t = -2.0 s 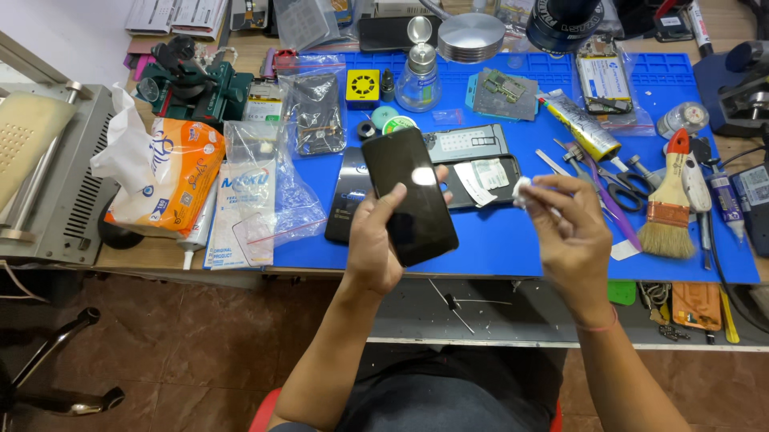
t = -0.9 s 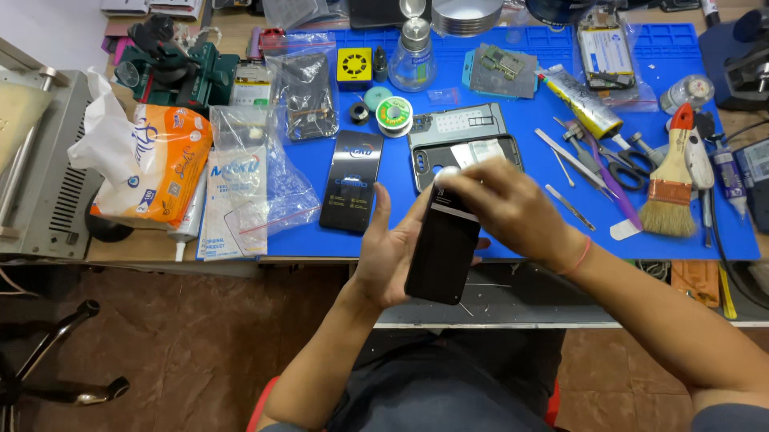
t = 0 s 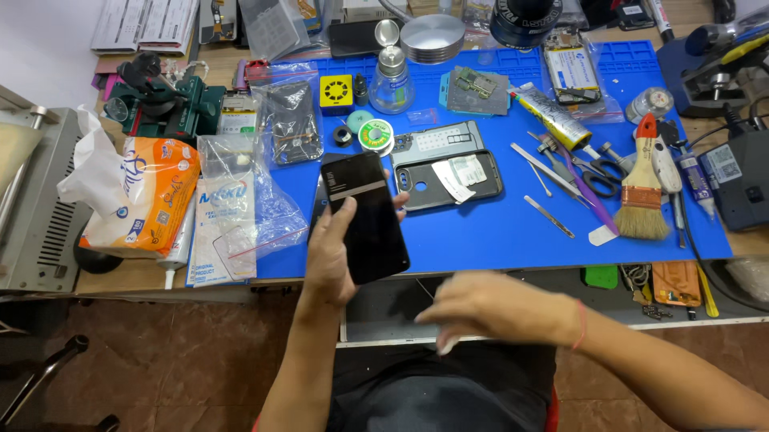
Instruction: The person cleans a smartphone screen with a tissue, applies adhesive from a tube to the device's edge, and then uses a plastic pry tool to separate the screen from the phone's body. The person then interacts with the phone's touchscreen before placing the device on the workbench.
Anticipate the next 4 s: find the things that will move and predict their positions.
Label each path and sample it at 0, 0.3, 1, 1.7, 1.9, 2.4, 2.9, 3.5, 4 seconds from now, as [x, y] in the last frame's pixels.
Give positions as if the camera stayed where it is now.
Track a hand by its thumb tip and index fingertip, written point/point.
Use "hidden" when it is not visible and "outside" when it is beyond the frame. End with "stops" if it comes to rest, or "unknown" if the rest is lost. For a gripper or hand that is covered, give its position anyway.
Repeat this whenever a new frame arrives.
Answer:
black smartphone: [365, 217] [377, 239] [401, 261] [411, 303] [419, 309] [448, 299] [406, 264] [502, 330] [368, 252]
small white tissue wad: [446, 346] [493, 292] stops
yellow rubber band: hidden hidden hidden [484, 226] [429, 292] [480, 274] [402, 269] [502, 339] [353, 207]
red rubber band: [579, 326] [579, 326] [579, 326] [579, 326] [579, 326] [579, 326] [579, 326] [522, 293] [431, 233]
left hand: [355, 208]/[369, 192] [376, 228]/[384, 211] [410, 246]/[413, 227] [438, 304]/[436, 290] [437, 317]/[434, 301] [449, 321]/[451, 299] [410, 290]/[398, 270] [500, 362]/[508, 299] [358, 227]/[372, 219]
right hand: [437, 356]/[423, 330] [533, 65]/[539, 68] [543, 67]/[551, 50] [479, 263]/[495, 201] [433, 344]/[426, 260] [496, 254]/[490, 209] [518, 262]/[528, 252] [574, 168]/[536, 174] [492, 249]/[470, 262]

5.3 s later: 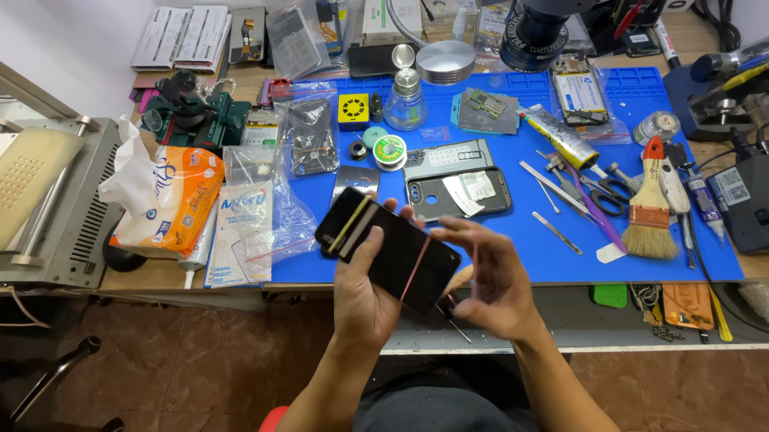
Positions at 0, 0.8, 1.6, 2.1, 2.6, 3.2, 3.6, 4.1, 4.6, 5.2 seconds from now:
black smartphone: [388, 250] [498, 193] [551, 211] [577, 210] [506, 227] [457, 237] [461, 233] [456, 231] [395, 214] [282, 171]
yellow rubber band: [350, 223] [471, 173] [517, 195] [543, 193] [469, 223] [426, 236] [436, 231] [429, 225] [371, 202] [258, 134]
red rubber band: [416, 268] [529, 210] [585, 221] [613, 225] [545, 231] [486, 236] [494, 231] [490, 234] [400, 249] [256, 212]
black phone case: [459, 194] [459, 194] [457, 227] [455, 231] [443, 231] [453, 235] [459, 235] [454, 233] [390, 218] [278, 174]
folded paper slips: [469, 191] hidden [472, 224] [473, 226] [436, 221] hidden hidden hidden hidden hidden
left hand: [382, 238]/[376, 200] [442, 210]/[403, 164] [469, 233]/[458, 244] [462, 239]/[460, 236] [394, 224]/[390, 204] [422, 224]/[415, 214] [416, 218]/[419, 203] [432, 237]/[425, 200] [334, 212]/[342, 189] [244, 208]/[241, 170]
right hand: [450, 322]/[464, 238] [507, 248]/[522, 168] [565, 261]/[563, 188] [591, 263]/[594, 187] [533, 270]/[510, 201] [481, 278]/[461, 219] [489, 277]/[479, 217] [481, 278]/[470, 217] [406, 275]/[395, 184] [330, 222]/[315, 194]

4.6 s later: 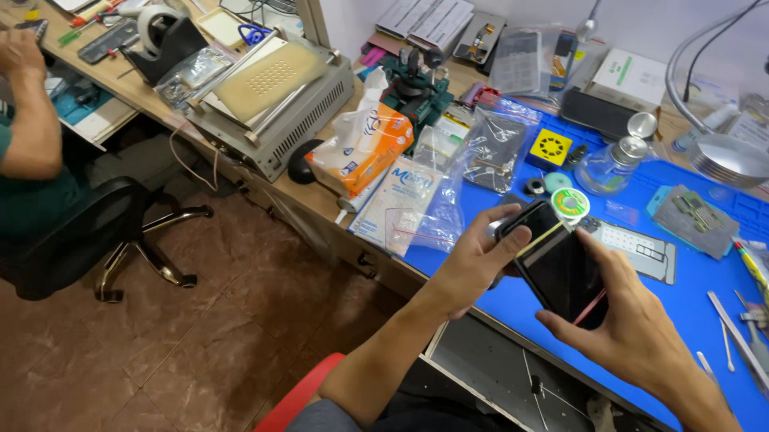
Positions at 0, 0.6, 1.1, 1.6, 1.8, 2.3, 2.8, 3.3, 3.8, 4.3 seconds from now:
black smartphone: [560, 264] [479, 172] [333, 112] [262, 46] [267, 64] [279, 68] stops
yellow rubber band: [540, 240] [478, 130] [329, 78] [274, 26] [280, 47] [297, 51] stops
red rubber band: [589, 308] [475, 204] [302, 153] hidden hidden hidden [394, 79] stops
black phone case: [558, 266] [478, 174] [331, 114] [261, 48] [267, 66] [278, 71] stops
smartphone with MGKU printed screen film: [501, 238] [501, 238] [501, 238] [501, 238] [501, 238] [501, 238] [501, 238] [511, 231] [498, 241] [516, 237]
left hand: [525, 236]/[522, 215] [455, 192]/[453, 155] [366, 149]/[302, 99] [275, 77]/[232, 28] [281, 93]/[244, 42] [242, 82]/[250, 72] [578, 319]/[580, 293] [527, 253]/[494, 212] [511, 239]/[474, 222] [512, 234]/[496, 222]
right hand: [544, 327]/[578, 237] [506, 240]/[494, 206] [325, 201]/[347, 152] [464, 312]/[456, 258] [506, 318]/[500, 265] [505, 334]/[498, 296] [615, 335]/[605, 363] [621, 346]/[623, 365] [557, 313]/[557, 297] [515, 288]/[527, 267]

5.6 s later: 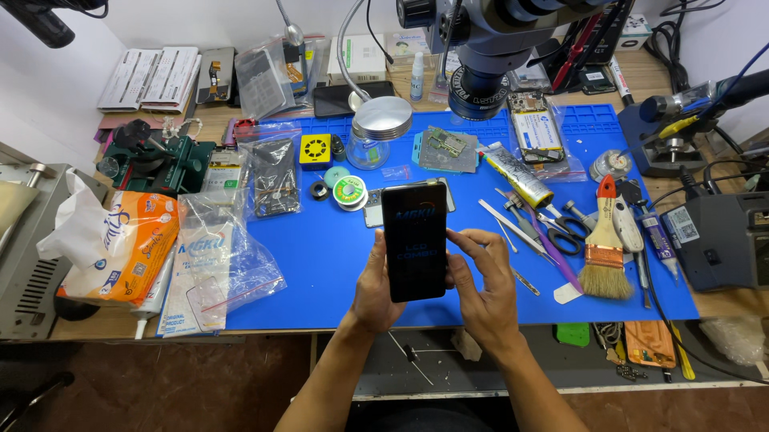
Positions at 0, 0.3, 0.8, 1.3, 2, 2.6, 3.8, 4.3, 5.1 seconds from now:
smartphone with MGKU printed screen film: [416, 241] [419, 239] [407, 229] [415, 242] [416, 244] [406, 241] [395, 235] [397, 236] [404, 245]
left hand: [382, 242]/[442, 240] [385, 243]/[438, 233] [367, 219]/[437, 239] [377, 232]/[441, 251] [376, 236]/[441, 252] [368, 236]/[432, 250] [357, 234]/[420, 241] [361, 234]/[419, 237] [365, 241]/[424, 248]
right hand: [457, 265]/[450, 240] [450, 266]/[447, 239] [474, 286]/[490, 284] [492, 224]/[492, 232] [425, 340]/[437, 346] [470, 270]/[482, 279] [421, 349]/[423, 335] [425, 342]/[425, 333] [478, 278]/[463, 273]

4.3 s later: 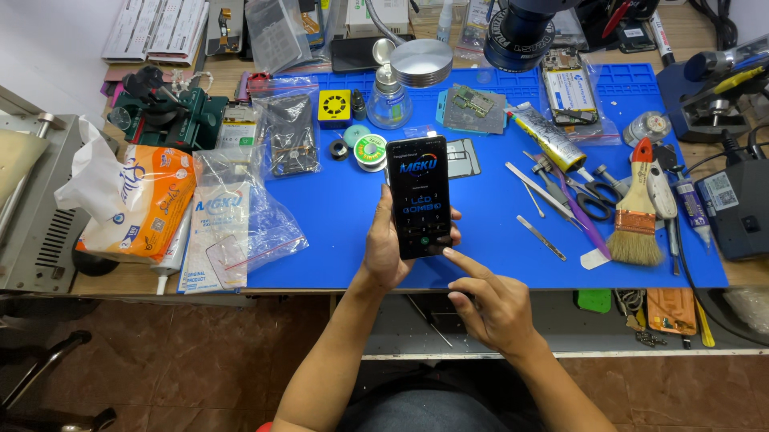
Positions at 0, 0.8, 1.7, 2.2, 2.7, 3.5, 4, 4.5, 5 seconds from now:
smartphone with MGKU printed screen film: [419, 198] [427, 207] [412, 208] [415, 217] stops
left hand: [387, 192]/[447, 196] [393, 199]/[453, 208] [376, 202]/[433, 198] [378, 206]/[444, 224] [381, 211]/[438, 223] stops
right hand: [453, 302]/[451, 293] [509, 239]/[494, 233] [441, 288]/[439, 283] [527, 196]/[524, 185] [479, 218]/[482, 226] [499, 213]/[498, 216] [490, 219]/[496, 226] [494, 220]/[490, 246] [403, 221]/[435, 127]

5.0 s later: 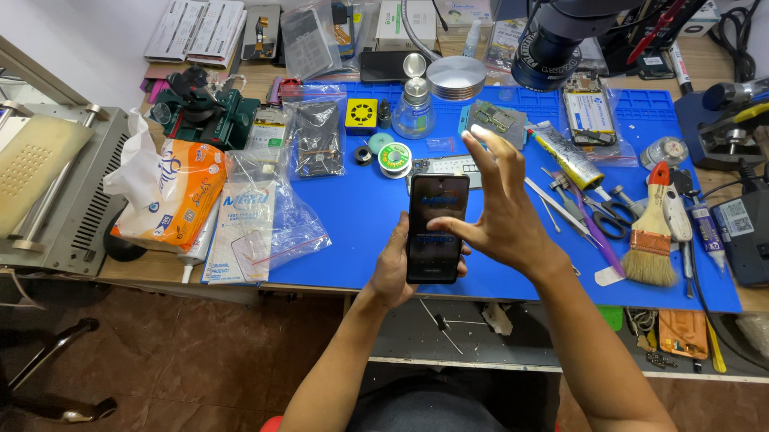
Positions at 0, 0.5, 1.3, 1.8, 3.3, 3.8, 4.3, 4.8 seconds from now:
smartphone with MGKU printed screen film: [436, 229] [433, 229] [419, 226] [425, 227] [464, 227] [477, 232] [478, 234] [469, 231]
left hand: [404, 219]/[460, 232] [402, 218]/[459, 233] [393, 222]/[436, 221] [400, 226]/[443, 221] [429, 223]/[453, 224] [449, 227]/[457, 233] [449, 226]/[453, 237] [443, 230]/[447, 235]
right hand: [429, 227]/[468, 139] [501, 185]/[500, 177] [469, 258]/[454, 232] [471, 251]/[457, 225] [494, 243]/[484, 227] [510, 230]/[482, 230] [524, 234]/[471, 245] [480, 263]/[474, 232]

